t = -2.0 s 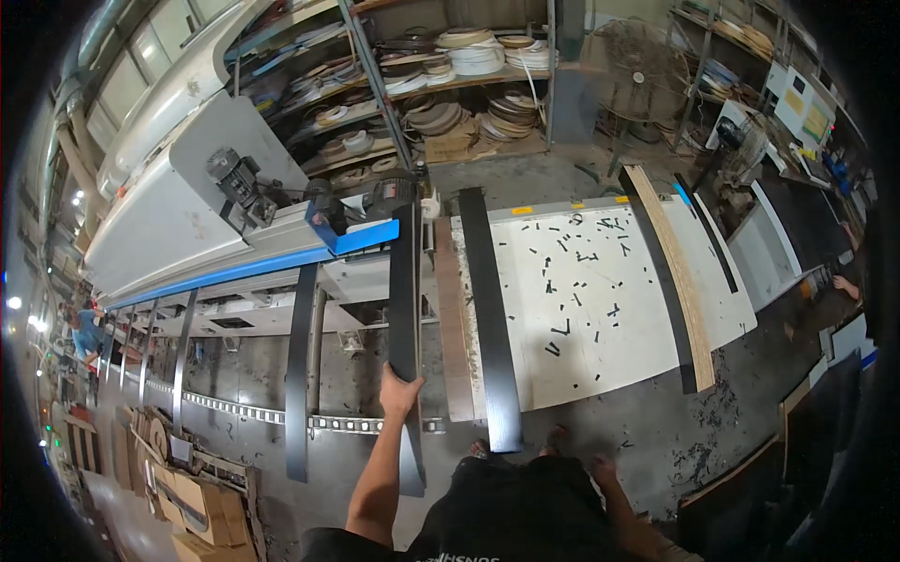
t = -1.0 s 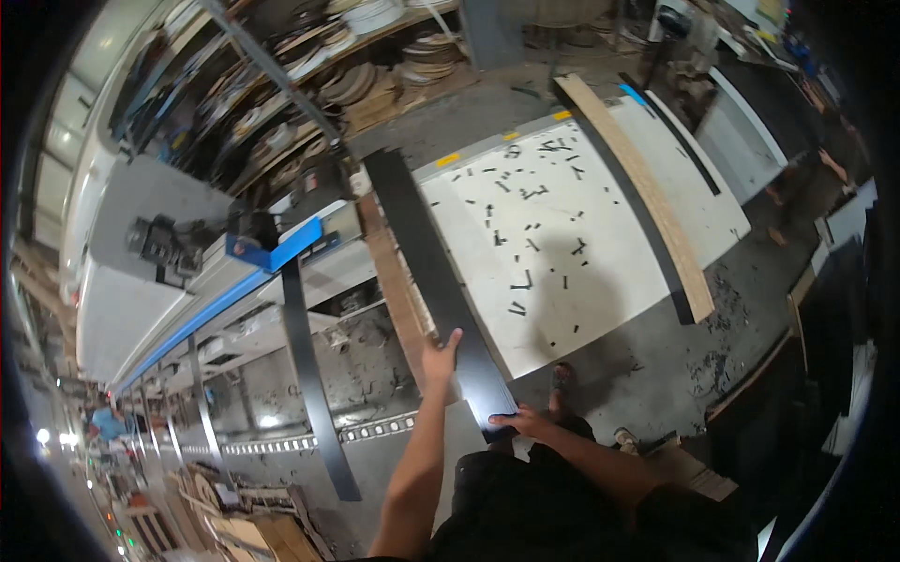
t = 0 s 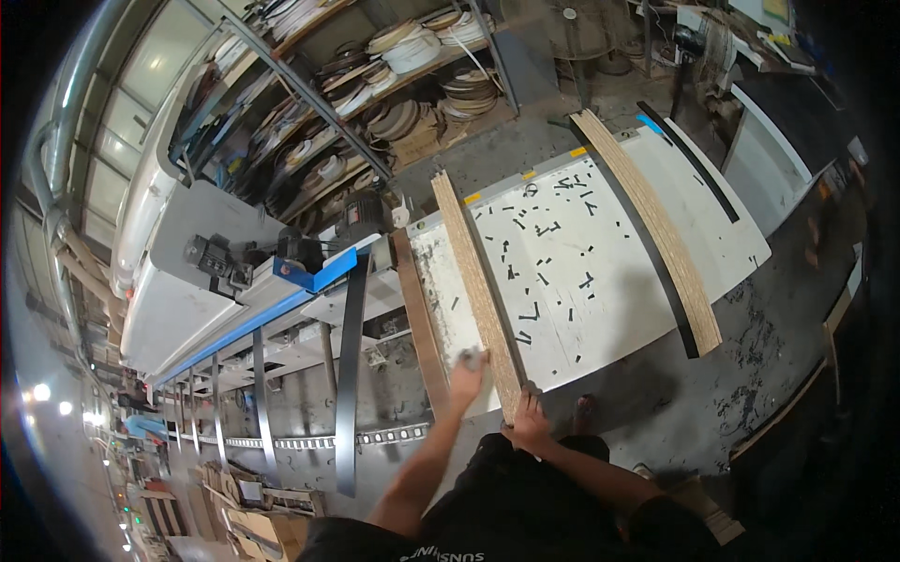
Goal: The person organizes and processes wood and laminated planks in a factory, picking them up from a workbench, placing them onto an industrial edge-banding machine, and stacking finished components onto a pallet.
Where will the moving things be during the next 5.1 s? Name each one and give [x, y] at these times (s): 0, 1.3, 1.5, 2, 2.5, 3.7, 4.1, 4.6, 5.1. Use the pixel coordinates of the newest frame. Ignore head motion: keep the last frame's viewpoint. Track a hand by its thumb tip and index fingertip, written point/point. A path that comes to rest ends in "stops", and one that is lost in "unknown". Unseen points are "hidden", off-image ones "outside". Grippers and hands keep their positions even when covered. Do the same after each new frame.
bundle of black laminated planks with raw wood edges: [481, 291] [490, 287] [486, 289] [492, 288] [491, 290] [559, 284] [560, 295] [553, 275] [544, 259]
black laminated plank: [347, 370] [418, 325] hidden hidden hidden hidden hidden hidden hidden
black laminated plank: [262, 400] [262, 400] [262, 400] [304, 375] [331, 340] hidden hidden hidden hidden
left hand: [487, 356]/[470, 357] [483, 322]/[441, 314] [490, 328]/[473, 312] [351, 381]/[321, 387] [391, 335]/[385, 342] [574, 320]/[549, 303] [465, 235]/[462, 236] [470, 150]/[483, 171] [471, 155]/[490, 167]
right hand: [507, 426]/[528, 388] [519, 409]/[540, 382] [514, 415]/[543, 385] [517, 417]/[543, 387] [514, 419]/[537, 389] [615, 403]/[639, 366] [648, 424]/[676, 420] [654, 438]/[662, 430] [662, 419]/[676, 423]

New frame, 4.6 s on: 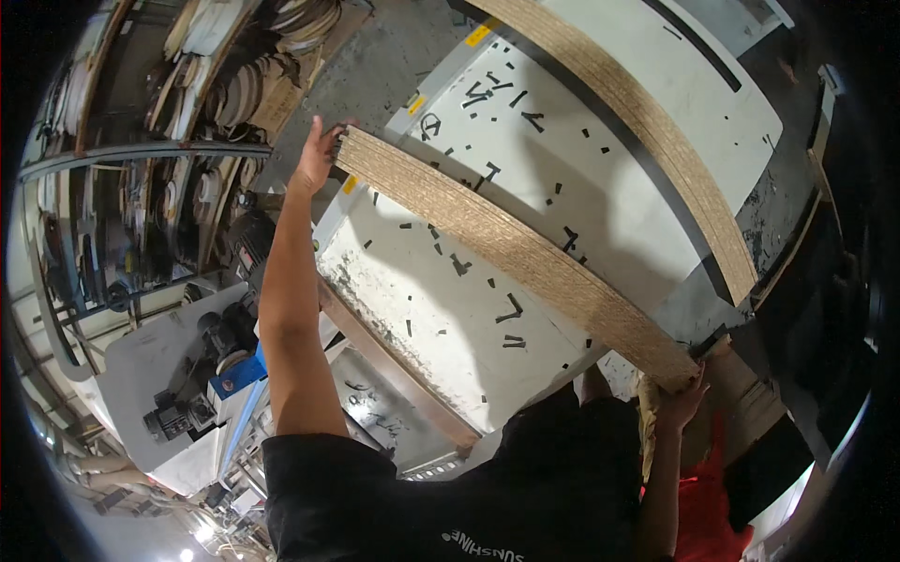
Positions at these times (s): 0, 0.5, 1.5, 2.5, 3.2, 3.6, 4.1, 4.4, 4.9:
bundle of black laminated planks with raw wood edges: [517, 247] [497, 234] [482, 226] [484, 225] [516, 254] [534, 270] [582, 178] [591, 179] [606, 191]
left hand: [315, 117]/[350, 125] [319, 124]/[356, 119] [347, 100]/[378, 116] [350, 107]/[362, 117] [483, 198]/[422, 227] [479, 197]/[402, 225] [540, 98]/[453, 106] [523, 81]/[464, 75] [501, 78]/[482, 92]
right hand: [690, 378]/[696, 360] [698, 374]/[711, 360] [578, 323]/[606, 272] [578, 325]/[607, 279] [624, 355]/[657, 311] [646, 378]/[669, 349] [664, 339]/[693, 311] [673, 334]/[709, 313] [677, 329]/[716, 311]

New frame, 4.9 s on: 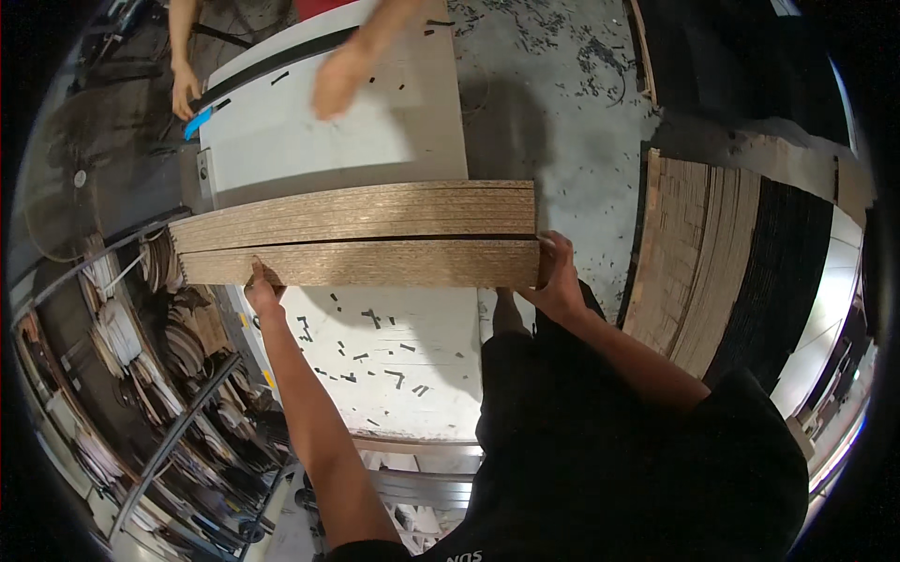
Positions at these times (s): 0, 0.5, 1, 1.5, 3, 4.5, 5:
bundle of black laminated planks with raw wood edges: [359, 263] [361, 259] [354, 256] [326, 260] hidden hidden hidden
thin bundle of black laminated planks: [422, 490] [422, 490] [422, 490] [422, 490] [430, 501] [430, 472] [421, 468]
left hand: [253, 258]/[261, 267] [248, 255]/[256, 264] [244, 256]/[252, 264] [434, 245]/[430, 258] [469, 477]/[466, 480] [446, 482]/[455, 472] [441, 482]/[448, 465]
right hand: [515, 286]/[544, 229] [536, 216]/[522, 215] [531, 211]/[510, 216] [466, 214]/[475, 168] [480, 267]/[469, 240] [443, 434]/[444, 418] [446, 436]/[443, 422]

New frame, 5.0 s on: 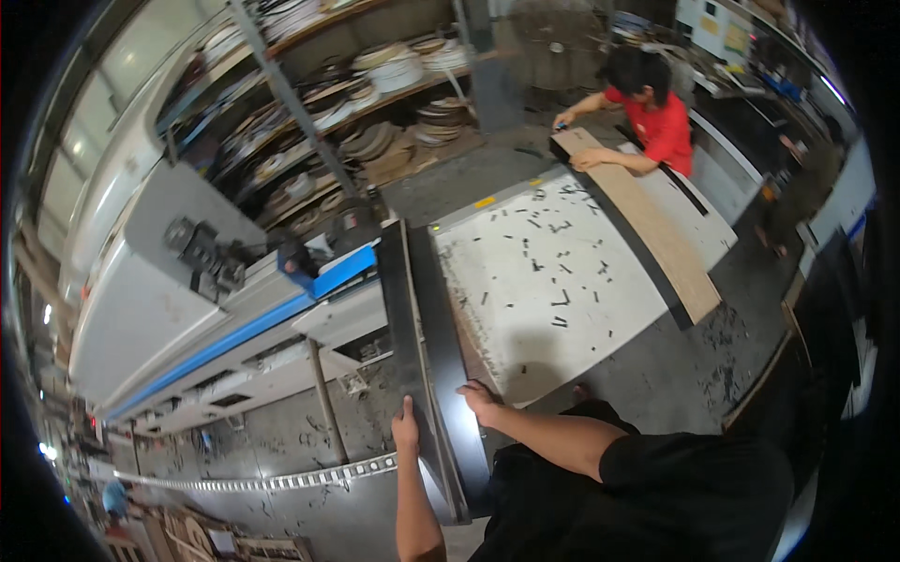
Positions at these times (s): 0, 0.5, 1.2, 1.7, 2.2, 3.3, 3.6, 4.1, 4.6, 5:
thin bundle of black laminated planks: [429, 365] [462, 359] [458, 313] [492, 302] [503, 290] [527, 279] [526, 275] [522, 281] stops
left hand: [407, 396]/[410, 407] [465, 412]/[441, 409] [488, 373]/[458, 366] [538, 335]/[514, 338] [569, 384]/[541, 390] [480, 410]/[457, 415] [487, 430]/[460, 414] [474, 442]/[458, 420] stops
right hand: [455, 391]/[459, 386] [455, 384]/[465, 395] [483, 330]/[487, 335] [606, 368]/[603, 368] [601, 392]/[598, 382] [571, 378]/[586, 345] [573, 376]/[583, 344] [566, 381]/[577, 345] [565, 377]/[573, 336] [563, 378]/[572, 337]

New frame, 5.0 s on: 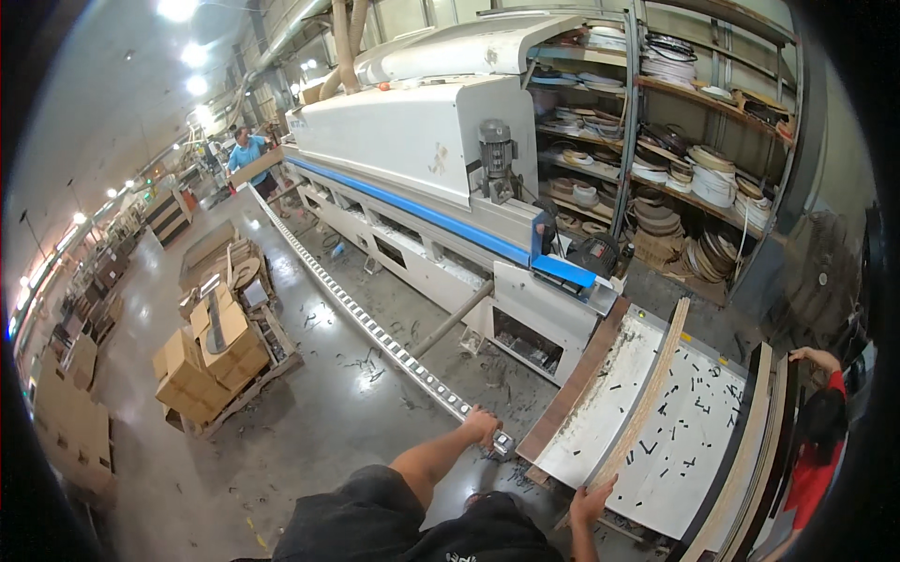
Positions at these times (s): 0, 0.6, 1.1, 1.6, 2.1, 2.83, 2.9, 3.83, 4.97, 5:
thin bundle of black laminated planks: [644, 403] [644, 404] [633, 410] [629, 408] [630, 410] [623, 408] [623, 408] [630, 394] [620, 396] [620, 396]
wide stack of laminated planks with raw wood edges: [745, 461] [745, 461] [745, 461] [745, 461] [745, 461] [745, 461] [755, 474] [749, 483] [738, 483] [738, 482]
left hand: [485, 449]/[497, 431] [485, 449]/[498, 429] [476, 448]/[487, 424] [475, 444]/[485, 424] [474, 447]/[483, 425] [506, 458]/[504, 418] [516, 464]/[510, 429] [580, 489]/[564, 479] stops
right hand: [582, 491]/[621, 476] [583, 487]/[617, 475] [575, 487]/[613, 478] [576, 485]/[611, 477] [577, 499]/[609, 500] [672, 553]/outside [676, 554]/outside outside outside/[682, 557] outside/[681, 558]

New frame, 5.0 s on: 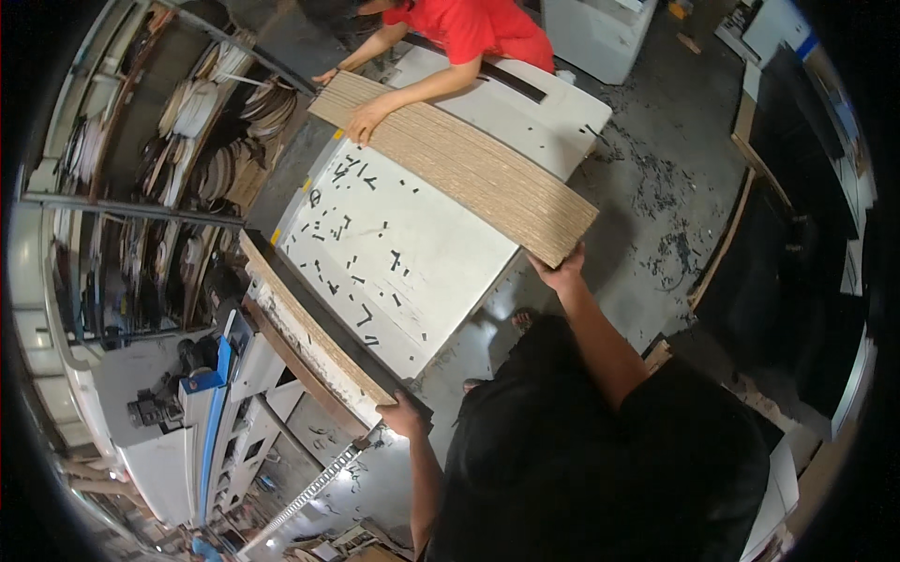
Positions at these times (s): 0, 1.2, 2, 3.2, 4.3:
thin bundle of black laminated planks: [318, 334] [319, 322] [324, 323] [322, 313] [319, 309]
wide stack of laminated planks with raw wood edges: [461, 162] [445, 156] [430, 153] stops
right hand: [586, 240]/[551, 230] [524, 216]/[553, 172] [532, 234]/[552, 182] [536, 209]/[553, 162] [531, 205]/[544, 158]

